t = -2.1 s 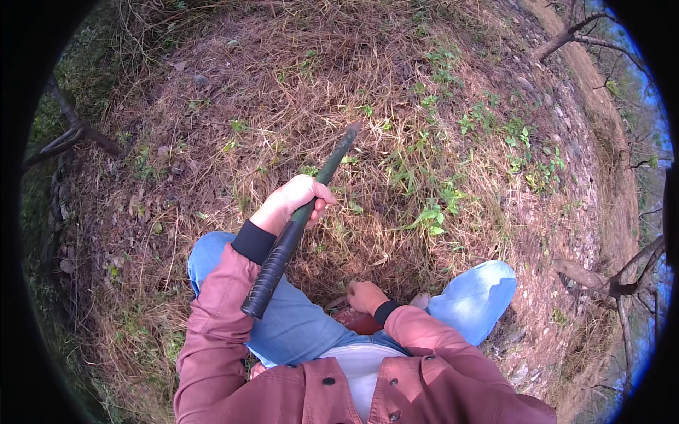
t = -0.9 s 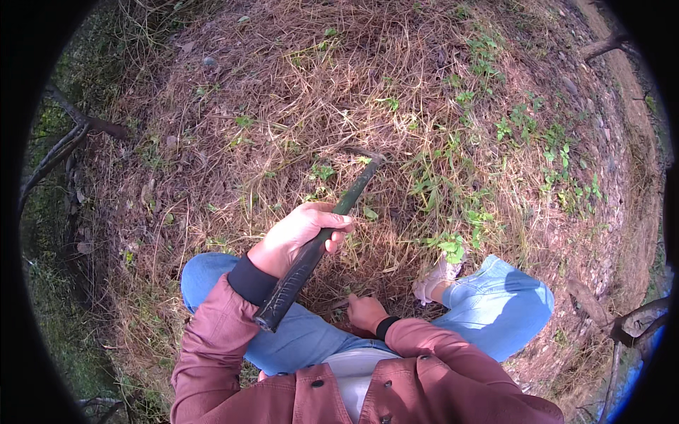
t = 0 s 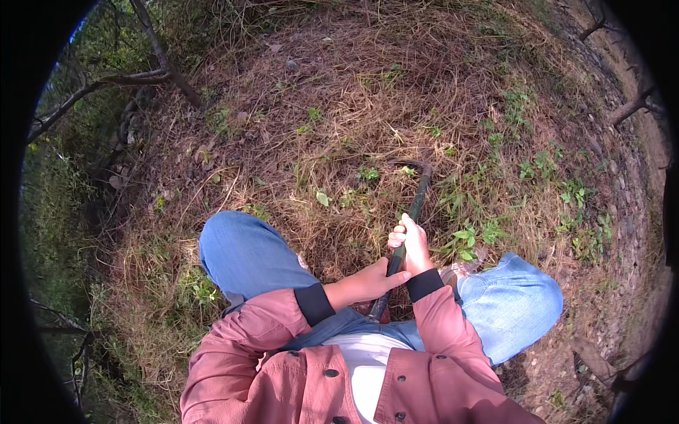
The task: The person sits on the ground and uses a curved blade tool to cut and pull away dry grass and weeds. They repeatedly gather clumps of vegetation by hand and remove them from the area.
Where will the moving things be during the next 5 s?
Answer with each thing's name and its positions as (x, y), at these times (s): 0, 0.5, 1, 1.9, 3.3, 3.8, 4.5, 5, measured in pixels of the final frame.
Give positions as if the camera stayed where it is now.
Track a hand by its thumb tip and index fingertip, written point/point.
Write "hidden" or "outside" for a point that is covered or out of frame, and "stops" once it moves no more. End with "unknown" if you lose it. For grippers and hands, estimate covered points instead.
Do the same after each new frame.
long-handled sickle: (410, 225) (404, 210) (414, 213) (453, 190) (397, 211) (410, 215) (454, 201) (423, 212)
long green weed stem: hidden hidden hidden hidden (296, 159) (311, 172) (295, 88) (233, 69)
left hand: (412, 272)/(400, 269) (332, 185)/(325, 168) (333, 181)/(335, 160) (358, 177)/(361, 173) (315, 170)/(320, 146) (314, 164)/(313, 178) (276, 92)/(272, 91) (234, 77)/(224, 92)
right hand: (409, 211)/(403, 222) (399, 211)/(401, 224) (410, 222)/(412, 238) (450, 228)/(450, 238) (391, 224)/(396, 238) (406, 226)/(409, 244) (444, 242)/(448, 248) (418, 246)/(422, 248)

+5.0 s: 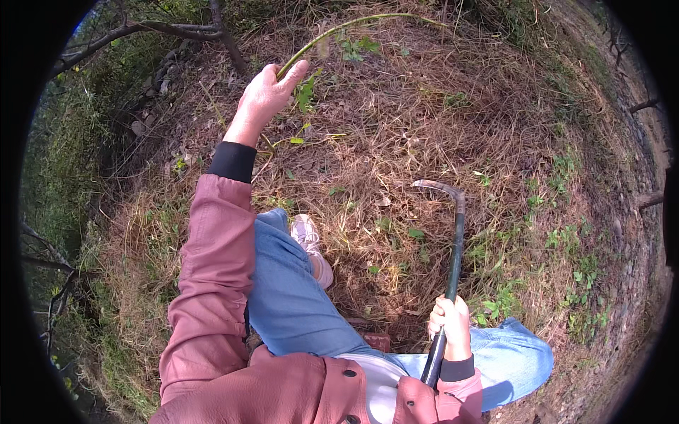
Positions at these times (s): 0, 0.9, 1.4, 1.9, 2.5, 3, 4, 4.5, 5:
long-handled sickle: (455, 267) (493, 228) (481, 245) (401, 249) (410, 175) (470, 261) (424, 241) (483, 313) (408, 257)
left hand: (299, 65)/(282, 78) (330, 161)/(320, 136) (435, 273)/(430, 281) (376, 294)/(386, 319) (412, 209)/(433, 224) (460, 265)/(445, 277) (444, 270)/(435, 285) (492, 329)/(476, 351) (429, 270)/(429, 280)
right hand: (440, 300)/(443, 301) (469, 250)/(465, 259) (470, 248)/(456, 258) (369, 285)/(370, 292) (405, 199)/(412, 210) (460, 319)/(469, 326) (435, 306)/(444, 311) (472, 386)/(482, 390) (433, 319)/(444, 321)

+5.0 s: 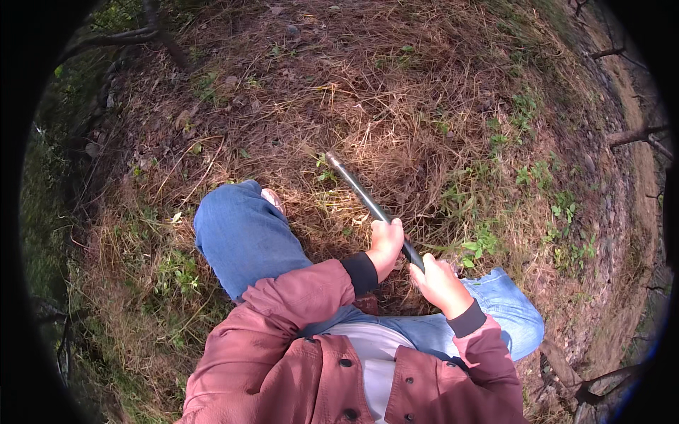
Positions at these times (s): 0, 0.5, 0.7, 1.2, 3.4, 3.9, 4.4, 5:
long-handled sickle: (376, 210) (447, 242) (469, 243) (467, 232) (499, 248) (458, 210) (449, 301) (456, 252)
clump of dry brown grass: hidden hidden hidden (393, 188) (398, 187) (381, 196) (392, 218) (379, 229)
left hand: (399, 220)/(401, 230) (471, 270)/(469, 287) (485, 273)/(477, 289) (376, 200)/(360, 170) (391, 208)/(391, 209) (384, 223)/(383, 223) (391, 225)/(413, 205) (367, 251)/(365, 246)
right hand: (414, 270)/(426, 270) (471, 321)/(485, 323) (478, 326)/(490, 331) (459, 289)/(459, 300) (507, 325)/(516, 336) (476, 258)/(488, 267) (442, 368)/(449, 376) (447, 346)/(448, 354)

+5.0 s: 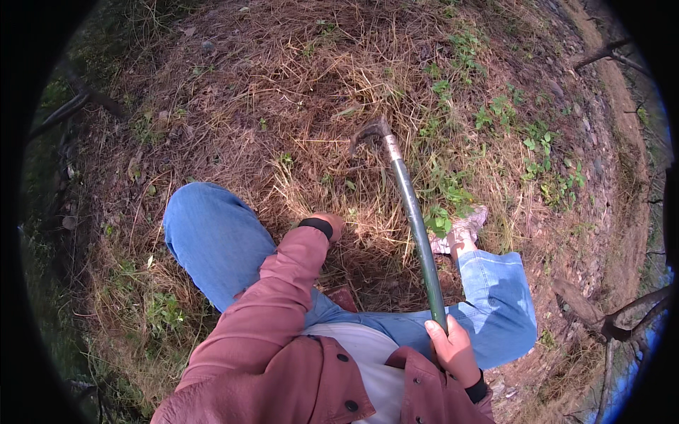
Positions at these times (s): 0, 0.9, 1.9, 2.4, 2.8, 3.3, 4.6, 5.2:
long-handled sickle: (415, 220) (406, 253) (415, 198) (332, 192) (301, 171) (302, 182) (341, 178) (486, 229)
clump of dry brown grass: (339, 214) (304, 107) (247, 53) (146, 61) (67, 130) (125, 286) hidden hidden
left hand: (332, 240)/(331, 235) (292, 118)/(290, 113) (241, 49)/(252, 50) (132, 59)/(146, 56) (60, 117)/(65, 108) (149, 266)/(133, 278) (161, 240)/(152, 246) (308, 127)/(296, 54)
right hand: (428, 326)/(435, 334) (416, 348)/(421, 354) (415, 307)/(422, 309) (343, 251)/(357, 257) (324, 245)/(337, 245) (322, 248)/(333, 247) (337, 247)/(348, 250) (462, 245)/(461, 252)

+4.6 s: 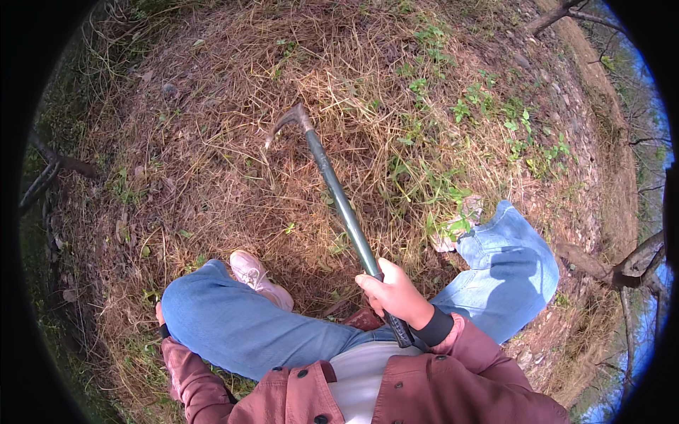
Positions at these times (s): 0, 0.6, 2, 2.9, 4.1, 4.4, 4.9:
long-handled sickle: (345, 210) (491, 225) (453, 233) (489, 232) (454, 232) (500, 223) (419, 227)
left hand: (168, 299)/(161, 306) (353, 219)/(306, 118) (452, 228)/(439, 216) (449, 243)/(432, 242) (428, 214)/(423, 225) (446, 224)/(437, 237) (429, 225)/(427, 240)
right hand: (357, 279)/(368, 279) (471, 245)/(471, 252) (426, 261)/(424, 268) (470, 236)/(465, 244) (446, 272)/(451, 273) (476, 265)/(477, 267) (430, 260)/(425, 261)

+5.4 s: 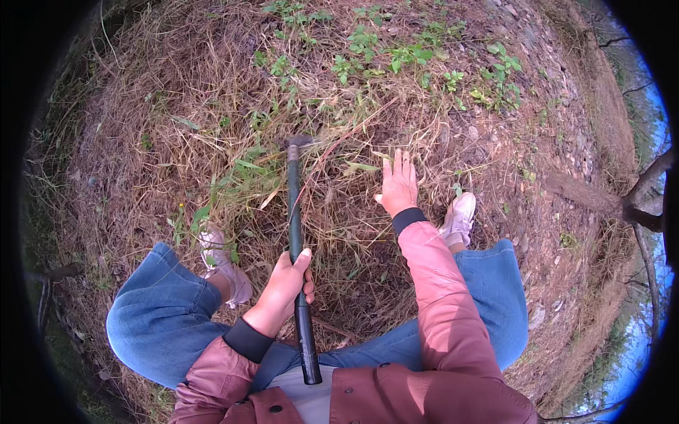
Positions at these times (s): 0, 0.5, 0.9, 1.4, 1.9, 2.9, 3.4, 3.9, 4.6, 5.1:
long-handled sickle: (295, 235) (290, 236) (289, 244) (237, 249) (221, 221) (369, 232) (282, 237) (255, 152) (339, 145) (392, 84)
tuft of pale straw and grass: (408, 154) (408, 152) (384, 154) (369, 219) (318, 136) (318, 184) (318, 184) hidden hidden hidden
left hand: (309, 249)/(305, 260) (302, 251)/(300, 261) (302, 246)/(298, 259) (258, 270)/(248, 275) (252, 261)/(239, 267) (325, 309)/(312, 304) (288, 343)/(279, 337) (277, 301)/(261, 270) (314, 263)/(306, 237) (358, 159)/(352, 145)
right hand: (382, 191)/(389, 158) (408, 159)/(408, 173) (388, 160)/(383, 175) (367, 242)/(376, 241) (290, 171)/(326, 150) (371, 201)/(367, 213) (267, 258)/(276, 259) (228, 256)/(246, 251) (304, 193)/(310, 206) (370, 97)/(368, 111)

